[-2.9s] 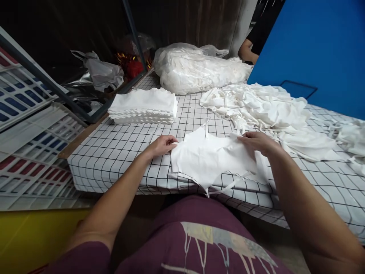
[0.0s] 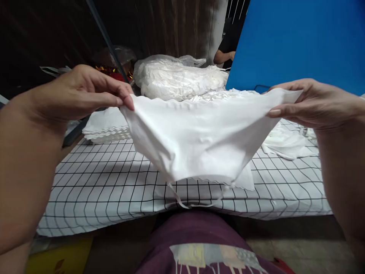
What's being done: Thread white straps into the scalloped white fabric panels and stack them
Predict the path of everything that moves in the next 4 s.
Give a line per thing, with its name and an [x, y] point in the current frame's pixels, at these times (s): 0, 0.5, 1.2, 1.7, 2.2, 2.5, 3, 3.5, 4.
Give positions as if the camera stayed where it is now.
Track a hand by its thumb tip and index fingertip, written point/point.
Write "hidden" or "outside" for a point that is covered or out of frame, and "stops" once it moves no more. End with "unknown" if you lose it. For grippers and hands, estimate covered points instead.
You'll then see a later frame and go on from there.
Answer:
white scalloped camisole with straps: [202, 135] [213, 110] [210, 147] [210, 163] [211, 164] [212, 164] [210, 163] [206, 163] [207, 161]
left hand: [119, 90]/[113, 95] [102, 23]/[108, 48] [170, 146]/[172, 145] [166, 167]/[169, 167] [168, 169]/[171, 168] [174, 155]/[171, 159] [176, 153]/[171, 154] [172, 152]/[167, 153] [195, 167]/[195, 151]

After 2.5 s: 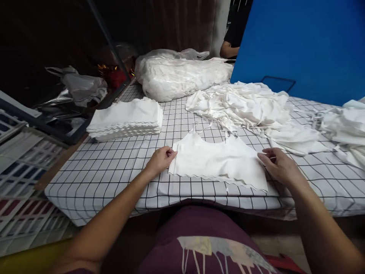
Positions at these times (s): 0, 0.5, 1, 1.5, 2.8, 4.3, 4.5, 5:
white scalloped camisole with straps: [217, 161] [214, 160] [209, 160] [210, 158] [208, 149] [210, 158] stops
left hand: [177, 153]/[174, 156] [179, 150]/[174, 152] [175, 149]/[170, 150] [199, 164]/[198, 148] unknown
right hand: [259, 155]/[264, 154] [257, 156]/[262, 154] [247, 159]/[251, 150] [229, 182]/[221, 165] [251, 162]/[248, 162] [287, 153]/[275, 157] [275, 139]/[262, 138] [245, 119]/[247, 126]

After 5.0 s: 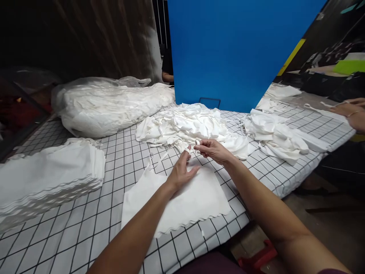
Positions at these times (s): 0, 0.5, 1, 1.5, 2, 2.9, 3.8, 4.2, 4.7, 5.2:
left hand: [199, 166]/[194, 147] [194, 159]/[191, 157] [194, 160]/[192, 160] [190, 163]/[192, 164] [189, 166]/[190, 168] [192, 180]/[190, 184] [192, 180]/[190, 183] [193, 180]/[191, 183] [194, 180]/[191, 182] [192, 180]/[187, 160]
right hand: [195, 147]/[199, 151] [193, 152]/[195, 153] [190, 155]/[194, 157] [190, 160]/[185, 156] [193, 164]/[194, 165] [191, 178]/[192, 179] [193, 179]/[193, 180] [193, 178]/[193, 180] [195, 175]/[198, 178] [183, 138]/[184, 138]

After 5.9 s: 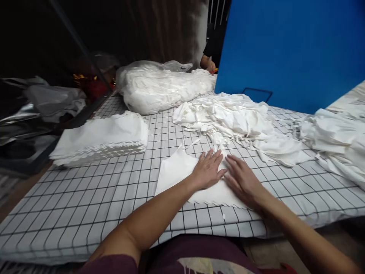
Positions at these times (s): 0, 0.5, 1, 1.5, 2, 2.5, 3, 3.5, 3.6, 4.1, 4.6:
left hand: [228, 170]/[225, 156] [174, 161]/[179, 153] [188, 170]/[191, 158] [189, 170]/[190, 157] [190, 170]/[190, 159] [190, 170]/[189, 162] [190, 170]/[191, 159] [190, 171]/[193, 161] [190, 171]/[192, 160] [183, 158]/[176, 138] [183, 156]/[182, 155]
right hand: [230, 170]/[229, 154] [224, 174]/[221, 163] [187, 130]/[193, 137] [191, 175]/[192, 177] [183, 154]/[191, 155] [181, 154]/[191, 155] [191, 162]/[197, 166] [193, 166]/[197, 169] [201, 176]/[203, 180] [189, 147]/[192, 151] [179, 149]/[184, 150]

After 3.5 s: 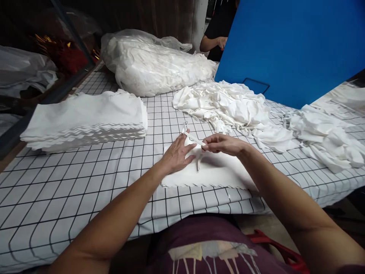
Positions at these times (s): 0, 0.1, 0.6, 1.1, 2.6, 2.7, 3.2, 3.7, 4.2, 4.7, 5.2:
left hand: [195, 156]/[197, 147] [195, 156]/[196, 146] [189, 144]/[182, 123] [190, 141]/[187, 141] [191, 154]/[186, 153] stops
right hand: [204, 150]/[206, 154] [215, 159]/[214, 164] [199, 131]/[200, 136] [187, 133]/[190, 136] [191, 146]/[192, 149] stops

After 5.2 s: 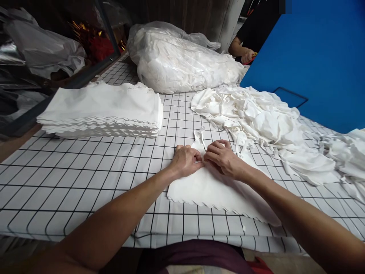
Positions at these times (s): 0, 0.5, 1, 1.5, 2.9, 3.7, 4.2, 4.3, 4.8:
white scalloped camisole with straps: [218, 184] [219, 185] [216, 187] [215, 185] [296, 229] stops
white scalloped camisole with straps: hidden hidden hidden hidden hidden [227, 207] [217, 202] [221, 201] [229, 209]
left hand: [205, 164]/[200, 166] [204, 166]/[199, 162] [203, 165]/[203, 145] [204, 165]/[208, 153] unknown
right hand: [208, 159]/[206, 163] [206, 137]/[207, 139] [195, 118]/[204, 118] [199, 129]/[205, 123] unknown

